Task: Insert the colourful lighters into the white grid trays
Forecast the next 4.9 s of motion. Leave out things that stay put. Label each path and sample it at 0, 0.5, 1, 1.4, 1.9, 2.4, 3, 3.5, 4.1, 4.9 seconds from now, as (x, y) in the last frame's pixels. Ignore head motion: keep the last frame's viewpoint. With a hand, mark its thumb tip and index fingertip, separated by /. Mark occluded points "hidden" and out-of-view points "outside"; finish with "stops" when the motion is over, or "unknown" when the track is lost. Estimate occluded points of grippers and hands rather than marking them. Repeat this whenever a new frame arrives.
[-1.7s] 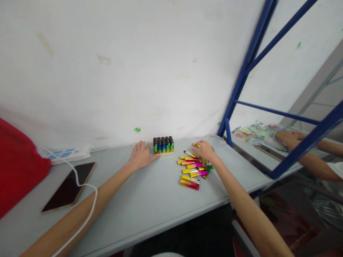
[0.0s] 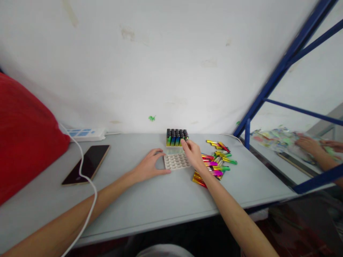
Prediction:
silver and gold lighter: (186, 143) (172, 151) (172, 152) (170, 150) (167, 151) stops
red and gold lighter: (199, 182) (199, 182) (199, 182) (199, 182) (201, 181) (200, 183) (197, 188) (192, 151) (186, 147) (183, 148)
right hand: (179, 140)/(185, 150) (169, 148)/(175, 155) (164, 151)/(172, 155) (163, 154)/(170, 154) (196, 178)/(196, 179) (202, 178)/(198, 180) (199, 188)/(195, 185) (190, 145)/(188, 149) (176, 143)/(183, 153) (176, 147)/(178, 153)

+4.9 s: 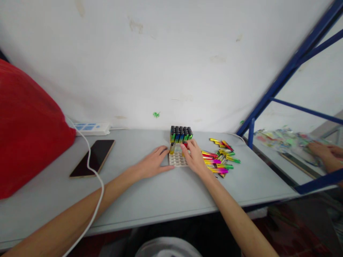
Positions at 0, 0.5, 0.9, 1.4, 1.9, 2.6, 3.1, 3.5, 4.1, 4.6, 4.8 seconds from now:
red and gold lighter: (186, 146) (176, 151) (174, 150) stops
red and gold lighter: hidden hidden hidden hidden (209, 148) (198, 135) (193, 141) (191, 144) (186, 147) (176, 153) (173, 153)
right hand: (180, 144)/(182, 150) (172, 151)/(175, 155) (170, 152)/(176, 154) (202, 146)/(202, 148) (204, 148)/(203, 149) (196, 136)/(200, 136) (184, 135)/(188, 145) (185, 140)/(189, 151) (179, 145)/(184, 153) (170, 155)/(176, 158) (168, 156)/(174, 158)

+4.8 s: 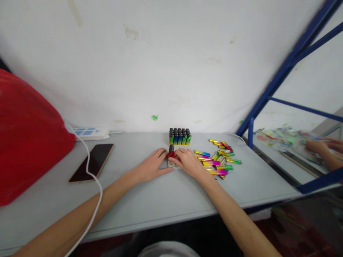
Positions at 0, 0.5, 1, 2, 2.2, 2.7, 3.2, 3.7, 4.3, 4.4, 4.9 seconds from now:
blue and gold lighter: (203, 153) (201, 153) (203, 141) (188, 150) (189, 150) (181, 150) (175, 157) (172, 157) stops
silver and gold lighter: hidden hidden hidden (215, 142) (215, 142) (215, 142) (215, 142) (215, 142) (213, 141) (212, 144) (199, 150)
right hand: (168, 158)/(174, 160) (200, 153)/(199, 154) (200, 140)/(201, 142) (179, 146)/(186, 157) (181, 146)/(187, 157) (176, 148)/(182, 157) (169, 158)/(177, 163) (183, 148)/(186, 155) (214, 144)/(213, 145) (213, 147)/(211, 146) (202, 153)/(200, 151)

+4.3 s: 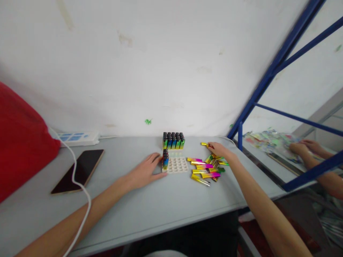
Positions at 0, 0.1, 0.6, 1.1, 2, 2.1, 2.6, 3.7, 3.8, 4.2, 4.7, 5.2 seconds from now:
silver and gold lighter: (206, 144) (205, 148) (193, 154) (193, 154) (197, 141) (198, 142) (188, 149) (182, 155) (179, 161) (171, 165) (167, 164) (163, 167)
right hand: (207, 148)/(206, 148) (206, 150)/(204, 150) (196, 157)/(194, 155) (194, 159)/(194, 155) (198, 135)/(198, 139) (197, 133)/(197, 139) (178, 144)/(185, 156) (175, 150)/(179, 158) (172, 153)/(179, 161) (165, 161)/(175, 168) (163, 167)/(169, 169) (200, 160)/(200, 161)

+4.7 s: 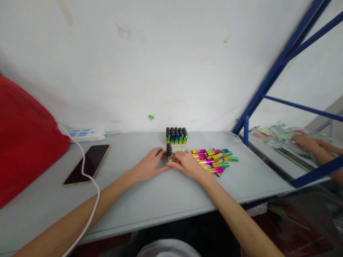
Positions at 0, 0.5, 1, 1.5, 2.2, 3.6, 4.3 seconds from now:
pink and gold lighter: (199, 151) (199, 151) (199, 151) (190, 135) hidden (175, 151) (172, 150)
right hand: (166, 161)/(172, 163) (204, 155)/(203, 156) (200, 151)/(199, 153) (188, 133)/(188, 136) unknown

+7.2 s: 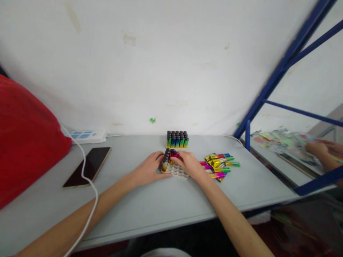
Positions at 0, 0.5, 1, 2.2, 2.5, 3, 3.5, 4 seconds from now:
silver and gold lighter: hidden hidden hidden (198, 137) (188, 143) (186, 148) (186, 150) (186, 152)
right hand: (168, 159)/(174, 162) (167, 158)/(174, 164) (219, 153)/(214, 152) (193, 128)/(195, 136) (181, 137)/(182, 143) (183, 137)/(186, 152) unknown

